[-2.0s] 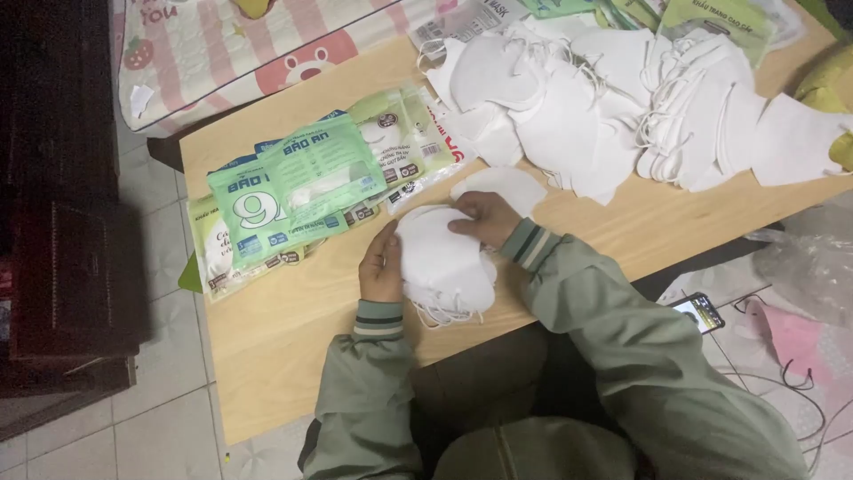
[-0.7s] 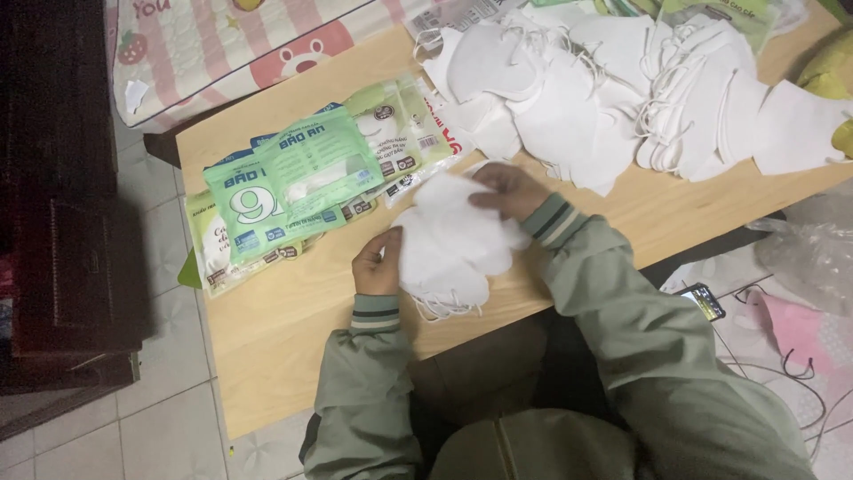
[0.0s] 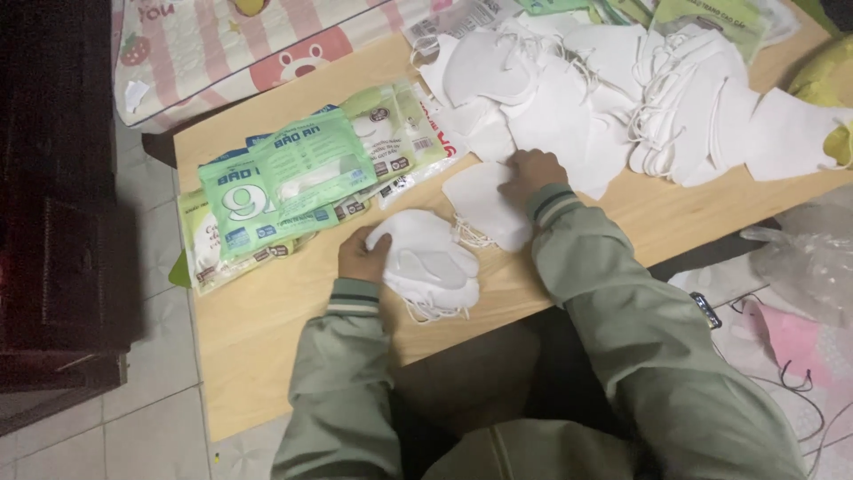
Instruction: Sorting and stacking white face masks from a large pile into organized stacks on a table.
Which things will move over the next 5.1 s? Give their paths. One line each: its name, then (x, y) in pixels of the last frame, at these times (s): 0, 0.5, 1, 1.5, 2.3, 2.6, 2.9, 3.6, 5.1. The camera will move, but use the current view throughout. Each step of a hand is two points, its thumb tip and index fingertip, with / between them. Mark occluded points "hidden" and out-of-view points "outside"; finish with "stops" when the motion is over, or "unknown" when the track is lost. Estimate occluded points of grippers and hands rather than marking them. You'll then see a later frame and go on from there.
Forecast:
white face mask: (489, 203) (488, 196) (442, 220) (424, 235) (428, 240) hidden hidden hidden hidden
white face mask: hidden hidden hidden (481, 203) (484, 178) (448, 220) (428, 234) (430, 242) hidden
white face mask: hidden hidden hidden hidden hidden hidden (478, 199) (495, 186) (453, 196)
left hand: (385, 231)/(382, 227) (393, 237)/(393, 232) (387, 230)/(387, 216) (384, 227)/(381, 214) (387, 233)/(388, 210) (394, 217)/(395, 211) (392, 224)/(390, 216) (394, 236)/(395, 217) (370, 220)/(378, 221)
right hand: (506, 186)/(513, 164) (501, 167)/(502, 153) (458, 186)/(454, 185) (470, 186)/(468, 175) (513, 145)/(514, 138) (473, 184)/(475, 174) (472, 181)/(468, 175) (512, 167)/(512, 156) (474, 167)/(472, 163)

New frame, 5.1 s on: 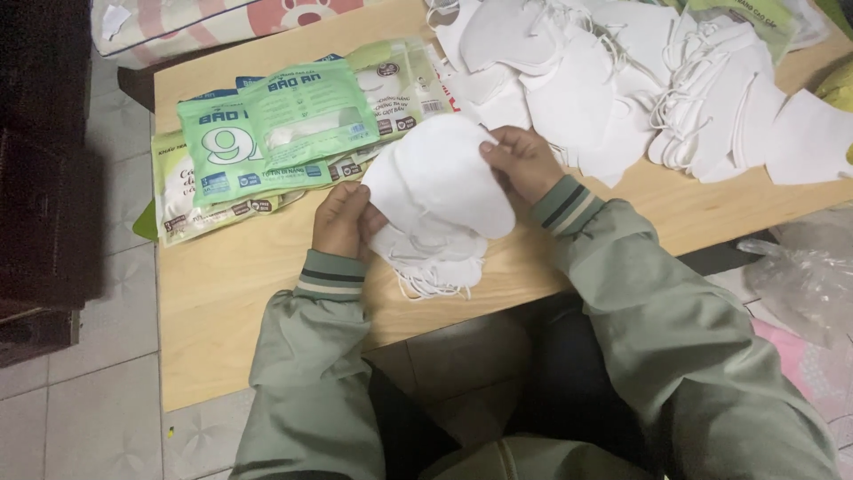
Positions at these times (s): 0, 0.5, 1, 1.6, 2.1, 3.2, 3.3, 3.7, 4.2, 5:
thick stack of white masks: (433, 253) (433, 253) (442, 234) (512, 181) (545, 182) stops
small stack of white masks: (407, 197) (371, 186) (350, 187) (389, 211) (395, 217) (417, 232) (417, 232) (400, 216) (408, 230) (406, 220)
white face mask: hidden hidden hidden hidden (508, 162) (431, 194) (424, 196) (448, 163) (413, 204) (406, 209)
left hand: (361, 192)/(370, 194) (326, 178)/(290, 174) (308, 183)/(272, 161) (354, 190)/(334, 169) (367, 198)/(361, 178) (386, 184)/(383, 177) (381, 188)/(379, 181) (364, 192)/(340, 163) (372, 194)/(352, 169) (367, 197)/(366, 181)
right hand: (481, 144)/(479, 140) (442, 171)/(441, 160) (423, 278)/(396, 230) (522, 135)/(528, 119) (529, 153)/(537, 126) (460, 167)/(462, 151) (453, 173)/(453, 162) (472, 141)/(471, 136) (440, 170)/(443, 160) (527, 137)/(528, 126)

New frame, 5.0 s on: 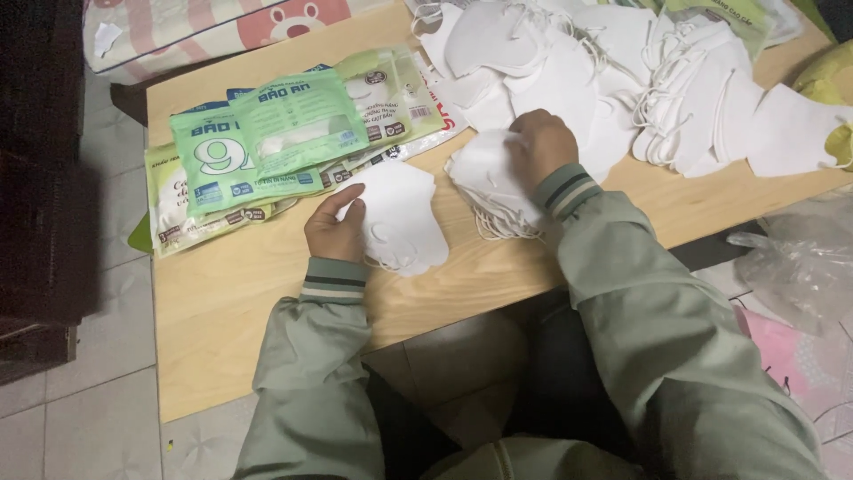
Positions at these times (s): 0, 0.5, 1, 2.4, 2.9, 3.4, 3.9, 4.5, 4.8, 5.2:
small stack of white masks: (397, 224) (403, 233) (401, 226) (411, 228) (406, 227) (415, 239) (414, 227) (420, 232) (418, 231) (430, 241)
white face mask: (496, 171) (425, 205) (405, 214) hidden hidden hidden hidden hidden hidden hidden
white face mask: hidden hidden (496, 171) (415, 220) (410, 219) hidden hidden hidden hidden hidden
white face mask: hidden hidden hidden hidden (496, 170) (444, 191) (418, 214) (421, 222) (419, 221) hidden
white face mask: hidden hidden hidden hidden hidden hidden (497, 169) (500, 165) (501, 153) (433, 213)
left hand: (358, 203)/(357, 187) (374, 192)/(363, 184) (368, 203)/(364, 187) (374, 200)/(372, 195) (372, 199)/(356, 175) (380, 188)/(377, 186) (371, 195)/(368, 188) (375, 202)/(375, 187) (373, 202)/(375, 188) (386, 196)/(381, 191)
right hand: (513, 138)/(514, 128) (450, 170)/(451, 164) (503, 153)/(511, 130) (484, 146)/(488, 129) (507, 164)/(516, 141) (443, 173)/(449, 159) (505, 141)/(509, 121) (519, 139)/(525, 123) (519, 115)/(524, 105) (438, 181)/(444, 166)

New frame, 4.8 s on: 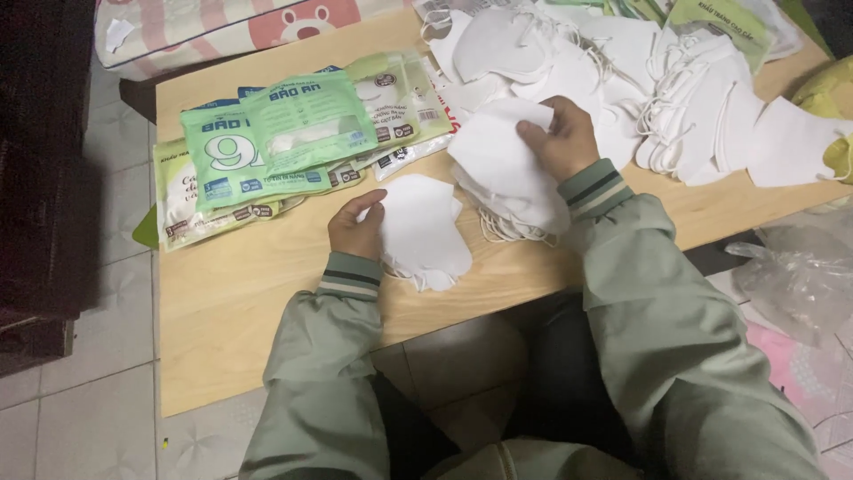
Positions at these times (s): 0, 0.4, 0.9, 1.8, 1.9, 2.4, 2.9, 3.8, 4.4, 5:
small stack of white masks: (422, 235) (434, 245) (434, 233) (428, 242) (427, 244) (425, 245) (421, 253) (408, 239) (413, 241) (418, 243)
white face mask: (507, 160) (438, 218) (436, 219) hidden hidden hidden hidden hidden hidden hidden
white face mask: hidden hidden (517, 179) (517, 179) (510, 179) (506, 172) (437, 213) (406, 219) hidden hidden
white face mask: hidden hidden hidden hidden hidden hidden hidden (472, 158) (408, 215) (416, 223)
left hand: (379, 205)/(381, 191) (392, 199)/(386, 195) (392, 191)/(388, 190) (388, 203)/(384, 200) (387, 205)/(383, 202) (390, 206)/(389, 202) (376, 200)/(383, 195) (353, 204)/(356, 198) (363, 204)/(347, 183) (379, 210)/(377, 196)
right hand: (525, 123)/(531, 114) (444, 186)/(451, 171) (488, 234)/(476, 224) (516, 153)/(519, 123) (516, 166)/(517, 133) (515, 140)/(517, 126) (450, 186)/(453, 172) (505, 161)/(500, 139) (478, 169)/(471, 144) (521, 175)/(522, 156)

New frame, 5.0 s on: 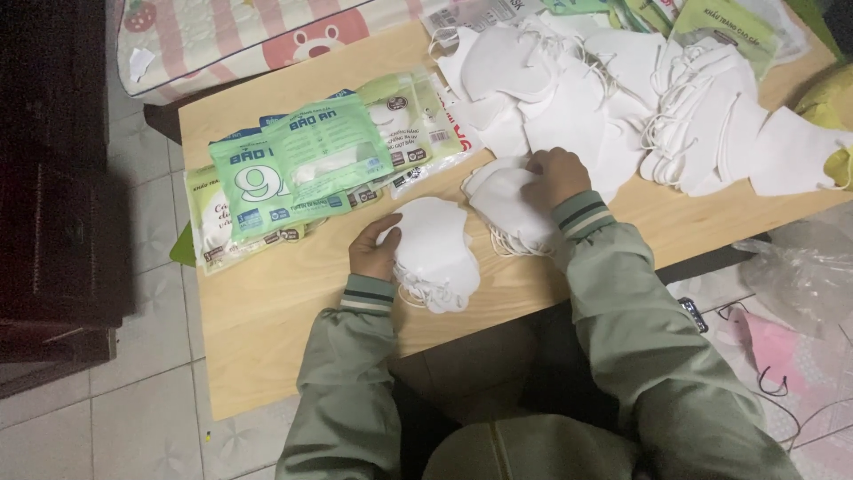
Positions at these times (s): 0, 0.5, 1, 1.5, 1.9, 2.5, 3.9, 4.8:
white face mask: (513, 196) (494, 209) (438, 244) (433, 241) (431, 241) hidden hidden hidden
white face mask: hidden hidden hidden (510, 194) (512, 195) (461, 212) (429, 234) (434, 243)
left hand: (397, 229)/(395, 215) (394, 223)/(393, 213) (402, 225)/(395, 217) (396, 227)/(391, 213) (396, 227)/(395, 216) (379, 208)/(397, 215) (389, 221)/(395, 218) (396, 227)/(398, 216)
right hand: (529, 190)/(530, 170) (504, 175)/(505, 165) (454, 207)/(455, 196) (528, 186)/(531, 165) (523, 163)/(524, 152) (472, 173)/(474, 172) (515, 170)/(515, 153) (516, 163)/(520, 152)

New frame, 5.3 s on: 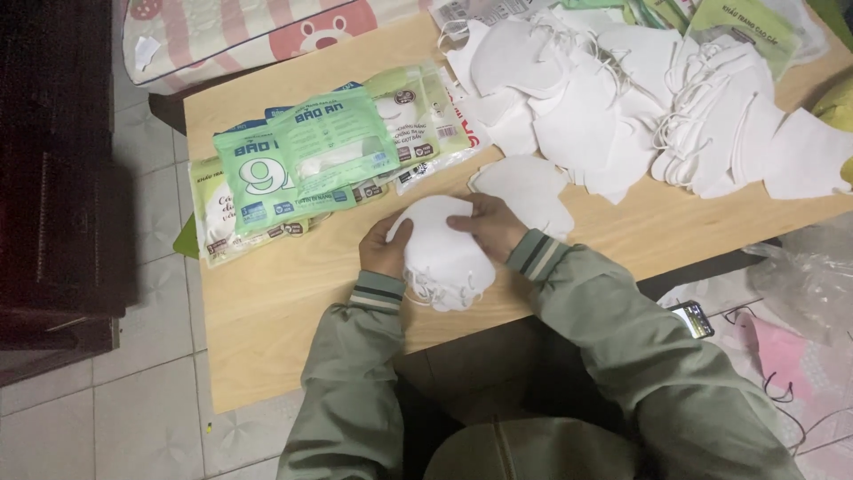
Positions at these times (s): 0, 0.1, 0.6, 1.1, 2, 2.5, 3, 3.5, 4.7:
small stack of white masks: (444, 263) (441, 260) (438, 260) (440, 260) (440, 259) (440, 255) (438, 251) (446, 265) (423, 252)
white face mask: hidden hidden (514, 193) (483, 203) (437, 247) (437, 240) (432, 235) hidden hidden
white face mask: hidden hidden hidden hidden (513, 192) (515, 190) (500, 191) (448, 228) (425, 241)
left hand: (406, 217)/(402, 212) (399, 220)/(397, 214) (400, 227)/(396, 207) (399, 215)/(400, 211) (398, 223)/(399, 220) (396, 222)/(399, 218) (393, 218)/(397, 209) (404, 219)/(411, 212) (382, 231)/(370, 205)
right hand: (441, 220)/(447, 202) (459, 205)/(462, 189) (532, 180)/(539, 156) (500, 179)/(503, 164) (531, 185)/(534, 157) (540, 155)/(541, 147) (524, 149)/(524, 142) (471, 183)/(469, 177) (507, 181)/(519, 147)

